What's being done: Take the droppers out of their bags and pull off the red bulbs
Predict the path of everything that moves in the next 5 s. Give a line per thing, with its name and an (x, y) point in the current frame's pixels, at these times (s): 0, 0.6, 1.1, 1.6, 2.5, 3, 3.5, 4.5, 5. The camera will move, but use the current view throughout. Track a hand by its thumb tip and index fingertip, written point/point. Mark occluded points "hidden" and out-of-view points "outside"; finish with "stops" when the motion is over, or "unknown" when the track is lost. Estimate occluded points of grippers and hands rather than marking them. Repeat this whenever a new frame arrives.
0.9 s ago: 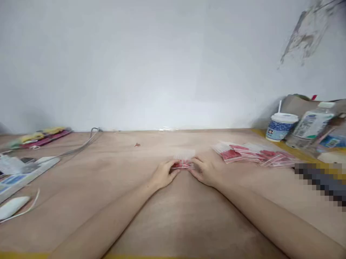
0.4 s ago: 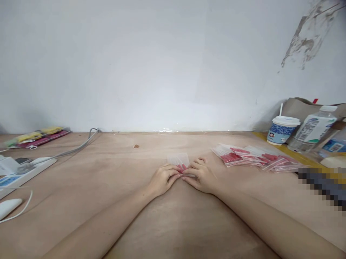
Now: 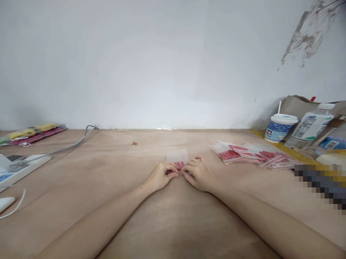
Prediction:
clear zip bag: (178, 160) (178, 160) (177, 159) (176, 161) (176, 168) (177, 167) (178, 167) (176, 165) (161, 158)
bunch of red-bulb droppers: hidden hidden hidden hidden hidden hidden (186, 166) (192, 160) (201, 153)
pair of red-bulb droppers: hidden hidden hidden hidden hidden hidden hidden (179, 168) (164, 157)
left hand: (179, 174)/(180, 175) (178, 168)/(180, 171) (179, 169)/(182, 173) (169, 159)/(171, 163) (178, 174)/(180, 162) (177, 172)/(179, 162) (177, 172)/(178, 161) (175, 170)/(175, 161) (164, 161)/(163, 153)
right hand: (185, 171)/(184, 175) (184, 172)/(181, 172) (183, 168)/(183, 171) (183, 172)/(181, 175) (187, 166)/(182, 161) (186, 176)/(184, 165) (187, 168)/(185, 165) (195, 158)/(195, 157) (200, 153)/(195, 151)

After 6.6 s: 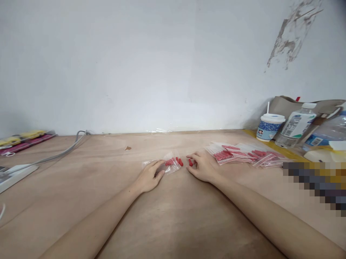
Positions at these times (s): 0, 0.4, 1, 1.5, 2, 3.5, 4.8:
clear zip bag: (162, 165) (162, 166) (162, 166) (162, 166) (153, 183) (128, 183) (120, 168)
bunch of red-bulb droppers: (189, 160) (186, 159) (183, 162) (182, 161) (180, 161) stops
pair of red-bulb droppers: (164, 164) (165, 165) (166, 165) (166, 165) (158, 181) (184, 161) (183, 161)
left hand: (164, 170)/(167, 161) (165, 171)/(169, 162) (164, 171)/(169, 162) (164, 171)/(168, 161) (151, 191)/(158, 174) (140, 178)/(136, 166) (179, 169)/(182, 160)
right hand: (189, 166)/(186, 158) (187, 164)/(185, 160) (189, 166)/(183, 167) (189, 168)/(185, 162) (177, 180)/(174, 179) (196, 161)/(187, 158) (184, 165)/(180, 161)

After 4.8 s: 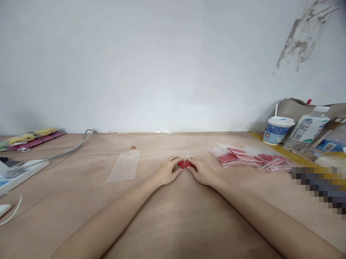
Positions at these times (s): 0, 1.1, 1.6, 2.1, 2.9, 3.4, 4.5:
clear zip bag: hidden hidden (234, 151) (199, 156) (197, 173) (202, 180) (191, 186)
bunch of red-bulb droppers: (183, 163) (177, 159) stops
left hand: (183, 169)/(186, 161) (175, 165)/(176, 162) (175, 164)/(174, 163) (175, 166)/(175, 160) (189, 173)/(185, 179) (184, 175)/(180, 181) (177, 192)/(180, 197)
right hand: (188, 166)/(184, 162) (189, 155)/(187, 150) (234, 146)/(234, 147) (194, 165)/(195, 165) (186, 185)/(197, 184) (187, 177)/(191, 186) (194, 193)/(188, 176)

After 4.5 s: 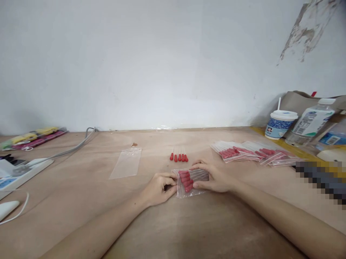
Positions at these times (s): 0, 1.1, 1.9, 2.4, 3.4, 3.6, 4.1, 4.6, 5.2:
clear zip bag: (192, 181) (190, 182) (191, 181) (185, 180) stops
bunch of red-bulb droppers: (192, 183) (187, 184) (182, 183) (163, 172) (164, 155) (165, 155) (157, 155) (157, 154) (164, 155)
left hand: (178, 187)/(182, 191) (181, 190)/(185, 182) (179, 188)/(183, 185) (159, 173)/(160, 170) (170, 158)/(168, 156) (167, 160)/(168, 156) (158, 156)/(159, 154) (156, 154)/(155, 153) (159, 155)/(159, 156)

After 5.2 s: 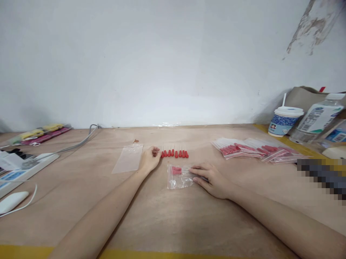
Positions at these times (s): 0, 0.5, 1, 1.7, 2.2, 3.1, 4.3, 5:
clear zip bag: (184, 176) (185, 177) (184, 177) (184, 175) (184, 177) (184, 177) (185, 179) (177, 179)
pair of red-bulb droppers: (182, 170) (182, 170) (180, 173) (148, 150) (158, 144) (162, 150) stops
left hand: (160, 152)/(159, 152) (166, 175)/(169, 173) (172, 178)/(172, 172) (141, 149)/(140, 145) (153, 151)/(158, 149) (162, 153)/(161, 153) (175, 191)/(184, 174) (168, 175)/(162, 174)
right hand: (195, 179)/(188, 171) (195, 180)/(187, 170) (196, 181)/(187, 171) (196, 182)/(188, 172) (196, 181)/(188, 172) (196, 182)/(188, 173) (196, 192)/(186, 173) (245, 147)/(244, 149)

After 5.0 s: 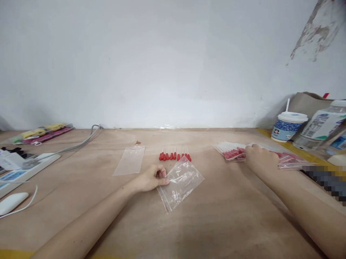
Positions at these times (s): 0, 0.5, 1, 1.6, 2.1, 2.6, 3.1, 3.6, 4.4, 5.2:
clear zip bag: (181, 183) (133, 155) (129, 155) stops
clear zip bag: (247, 150) (241, 138) (179, 180) (173, 183) (172, 182) (173, 182) (172, 182) (177, 179) (177, 178) (178, 182)
bunch of red-bulb droppers: hidden hidden (181, 178) hidden hidden hidden (175, 180) (179, 178) (184, 178) (205, 136)
left hand: (171, 179)/(164, 177) (127, 155)/(123, 147) (138, 160)/(133, 151) (188, 181)/(194, 174) (185, 178)/(192, 180) (186, 183)/(185, 187) (177, 171)/(184, 171) (178, 190)/(182, 169) (178, 187)/(182, 171) (166, 160)/(164, 151)
right hand: (250, 152)/(248, 154) (244, 142)/(247, 141) (199, 190)/(198, 192) (193, 182)/(192, 183) (192, 183)/(191, 187) (193, 183)/(190, 187) (193, 177)/(191, 181) (188, 180)/(184, 176) (190, 183)/(187, 178) (207, 138)/(206, 134)

